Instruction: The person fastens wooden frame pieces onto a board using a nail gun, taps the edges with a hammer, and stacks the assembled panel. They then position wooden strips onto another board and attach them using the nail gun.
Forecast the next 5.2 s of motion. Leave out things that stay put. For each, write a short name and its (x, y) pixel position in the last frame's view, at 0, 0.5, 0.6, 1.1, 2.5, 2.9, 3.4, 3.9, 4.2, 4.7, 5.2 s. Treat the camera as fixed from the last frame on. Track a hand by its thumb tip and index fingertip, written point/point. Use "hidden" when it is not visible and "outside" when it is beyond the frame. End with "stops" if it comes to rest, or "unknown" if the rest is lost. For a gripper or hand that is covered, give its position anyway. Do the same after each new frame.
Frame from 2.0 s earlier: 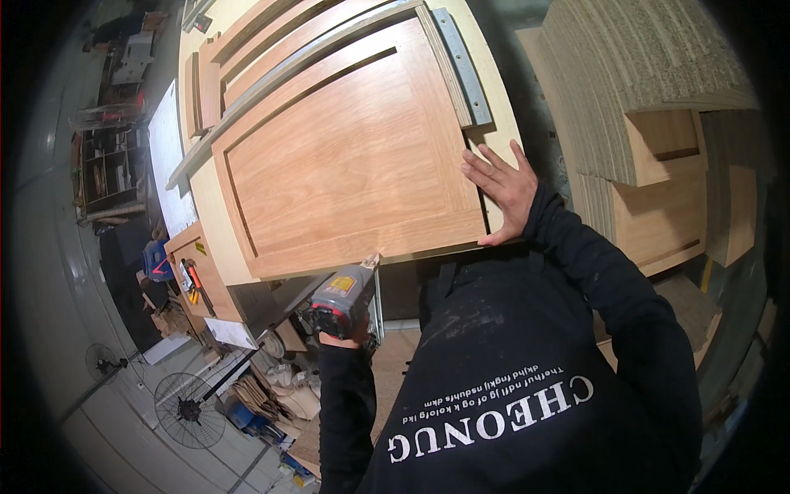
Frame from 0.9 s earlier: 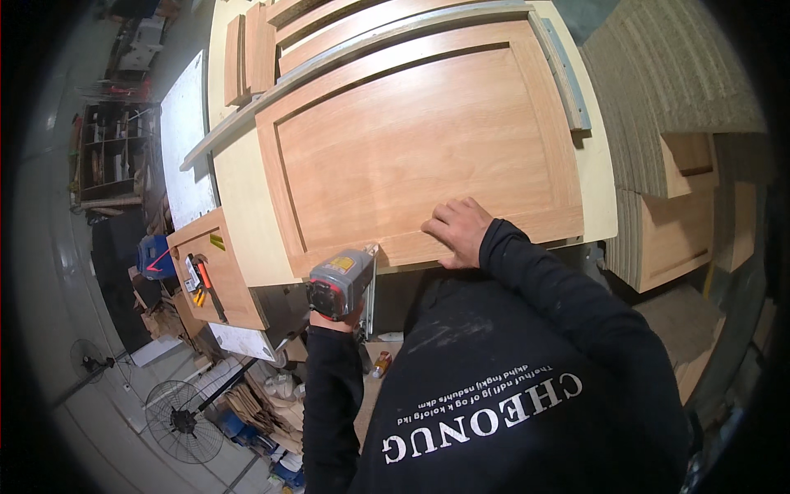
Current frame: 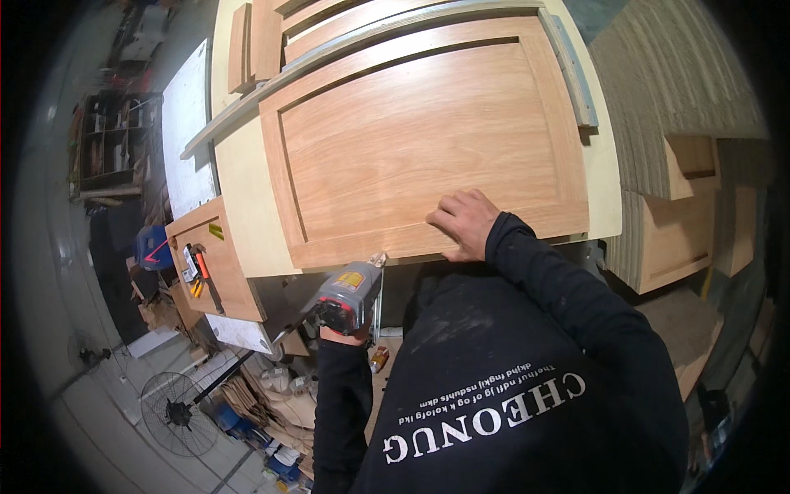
grey pneumatic nail gun: (352, 296) (352, 310) (340, 309) (246, 211) (261, 116) (306, 84) (306, 82) (392, 39) (394, 34) (496, 8) (497, 9)
framed wooden door panel: (417, 142) (413, 141) (416, 143) (412, 172) (414, 164) (423, 161) (425, 158) (436, 161) (438, 159) (443, 164) (444, 162)
left hand: (367, 311)/(358, 284) (368, 325)/(357, 301) (355, 321)/(349, 296) (260, 226)/(250, 199) (273, 134)/(269, 129) (311, 107)/(311, 93) (309, 104)/(311, 93) (390, 65)/(386, 57) (394, 62)/(392, 54) (486, 28)/(474, 25) (487, 32)/(475, 27)
right hand: (451, 252)/(436, 219) (455, 249)/(442, 218) (456, 249)/(444, 217) (469, 243)/(469, 216) (540, 124)/(556, 94) (537, 123)/(553, 95) (531, 123)/(549, 94) (526, 122)/(544, 94) (527, 119)/(546, 92) (521, 126)/(534, 111) (517, 119)/(531, 103)

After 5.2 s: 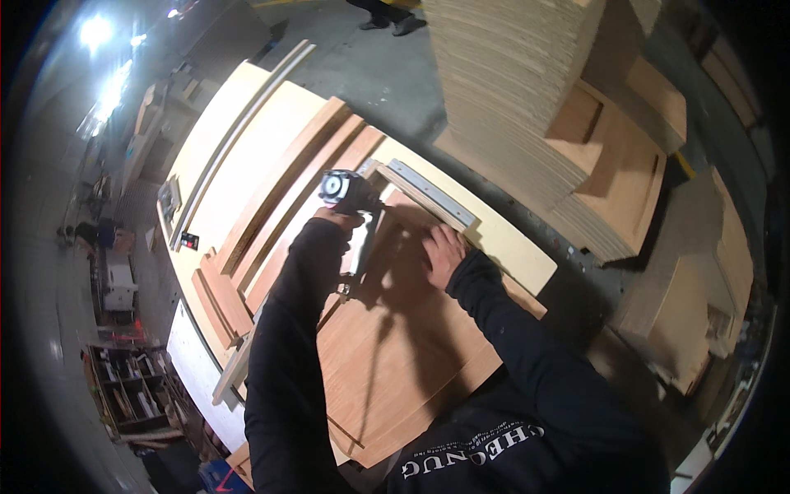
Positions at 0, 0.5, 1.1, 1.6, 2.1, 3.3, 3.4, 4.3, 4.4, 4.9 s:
grey pneumatic nail gun: (352, 198) (272, 385) (280, 442) stops
framed wooden door panel: (395, 331) (390, 341) (386, 346) (325, 342) (302, 428) (327, 402) (338, 387) (285, 460) (279, 452) outside
left hand: (359, 218)/(350, 219) (283, 392)/(274, 385) (340, 395)/(320, 400) (284, 420)/(264, 418) (253, 471)/(233, 467) (247, 475)/(239, 460) (260, 464)/(253, 454) (238, 481)/(222, 480) (244, 485)/(229, 486) (269, 478)/(250, 477)
right hand: (422, 262)/(423, 243) (458, 260)/(451, 233) (478, 267)/(498, 242) (457, 262)/(486, 226) (372, 411)/(310, 377) (560, 212)/(493, 181) (558, 211)/(505, 187) (520, 312)/(572, 249) (335, 444)/(296, 414) (235, 487)/(218, 484)

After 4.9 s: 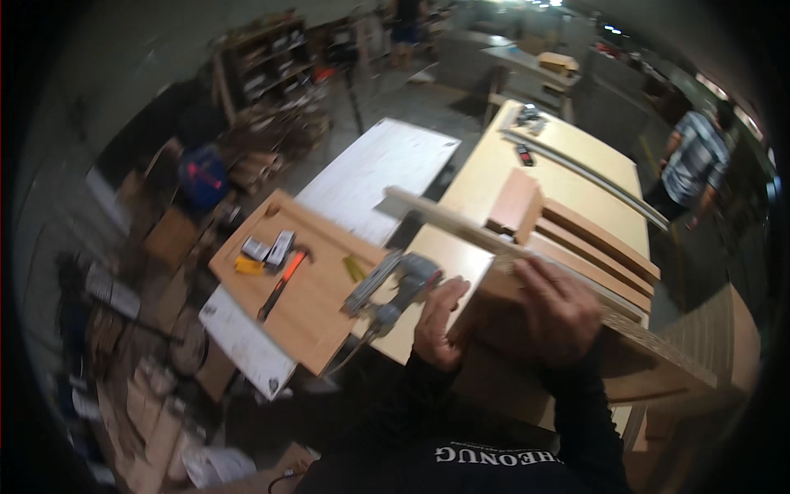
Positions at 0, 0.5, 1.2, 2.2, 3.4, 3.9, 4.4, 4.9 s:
framed wooden door panel: (580, 346) (571, 332) (612, 342) (615, 330) (612, 330) (615, 329) (620, 335) (622, 330)
claw hammer with orange handle: (289, 273) (294, 277) (440, 233) (467, 243) (447, 185) (487, 195) (507, 213) (522, 240)
left hand: (477, 316)/(462, 288) (284, 310)/(275, 297) (400, 257)/(409, 240) (413, 269)/(439, 224) (447, 231)/(445, 200) (463, 236)/(481, 180) (471, 237)/(494, 186) (475, 246)/(498, 212)
right hand: (532, 291)/(529, 265) (536, 306)/(531, 278) (542, 295)/(543, 282) (545, 295)/(547, 281) (541, 293)/(543, 280) (545, 293)/(555, 287) (563, 303)/(568, 295) (565, 301)/(571, 291)

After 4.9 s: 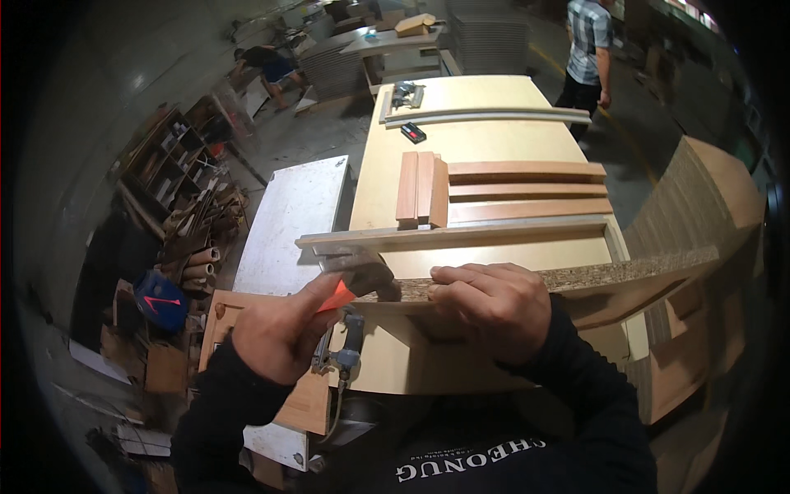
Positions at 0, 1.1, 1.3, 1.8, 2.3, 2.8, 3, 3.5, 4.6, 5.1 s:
framed wooden door panel: (543, 304) (516, 317) (520, 326) (555, 315) (539, 311) (543, 308) (547, 299) (545, 300) (536, 308) (546, 308)
claw hammer with orange handle: (338, 294) (367, 295) (363, 295) (313, 283) (329, 282) (331, 294) (272, 247) (356, 292) (228, 251) (323, 288)
left hand: (315, 309)/(321, 266) (389, 309)/(379, 289) (386, 306)/(380, 287) (310, 295)/(318, 279) (305, 304)/(309, 273) (317, 316)/(329, 274) (285, 285)/(276, 223) (333, 300)/(345, 259) (251, 281)/(249, 224) (309, 313)/(310, 270)
right hand: (456, 304)/(452, 294) (411, 266)/(428, 216) (426, 335)/(402, 292) (435, 315)/(425, 295) (433, 311)/(434, 298) (458, 301)/(457, 292) (466, 296)/(465, 287) (461, 299)/(463, 290) (465, 299)/(466, 291) (463, 305)/(465, 287)

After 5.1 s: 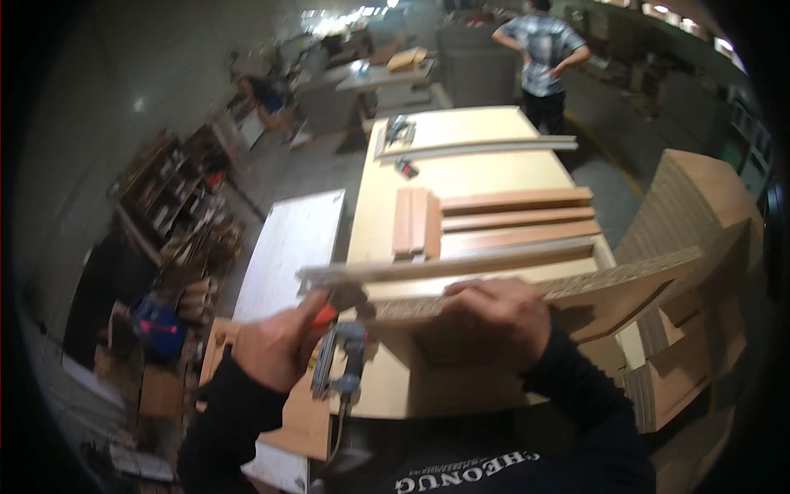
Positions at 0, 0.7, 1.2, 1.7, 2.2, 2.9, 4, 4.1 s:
framed wooden door panel: (531, 316) (553, 322) (548, 314) (536, 301) (553, 293) (534, 212) (544, 283) (550, 272)
claw hammer with orange handle: (325, 314) hidden hidden hidden hidden (266, 420) (182, 304) (167, 255)
left hand: (315, 333)/(316, 293) (299, 343)/(291, 330) (378, 318)/(367, 297) (338, 328)/(332, 325) (487, 261)/(480, 263) (389, 343)/(404, 338) (210, 313)/(221, 302) (199, 275)/(213, 253)
right hand: (455, 319)/(456, 303) (431, 323)/(420, 299) (672, 279)/(691, 277) (630, 302)/(637, 300) (603, 314)/(615, 302) (697, 179)/(723, 125) (472, 214)/(490, 141) (470, 214)/(492, 143)

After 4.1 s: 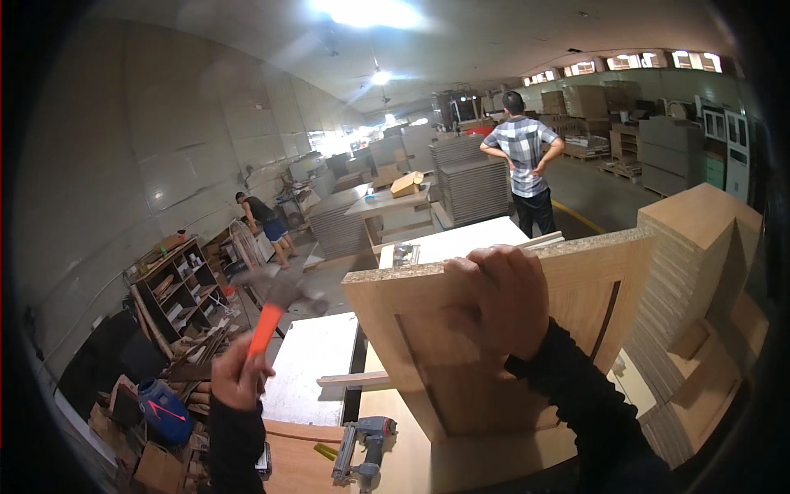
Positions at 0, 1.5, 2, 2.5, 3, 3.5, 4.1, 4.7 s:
framed wooden door panel: (509, 340) (539, 321) (519, 326) (647, 352) (723, 406) hidden hidden (722, 408)
left hand: (260, 356)/(267, 344) (301, 439)/(288, 427) (431, 402)/(427, 387) (525, 409)/(524, 400) (675, 364)/(693, 360) (723, 314)/(736, 304) (741, 333)/(749, 311) (699, 391)/(694, 388)
right hand: (452, 312)/(459, 266) (434, 317)/(440, 279) (608, 383)/(625, 357) (715, 395)/(712, 390) unknown

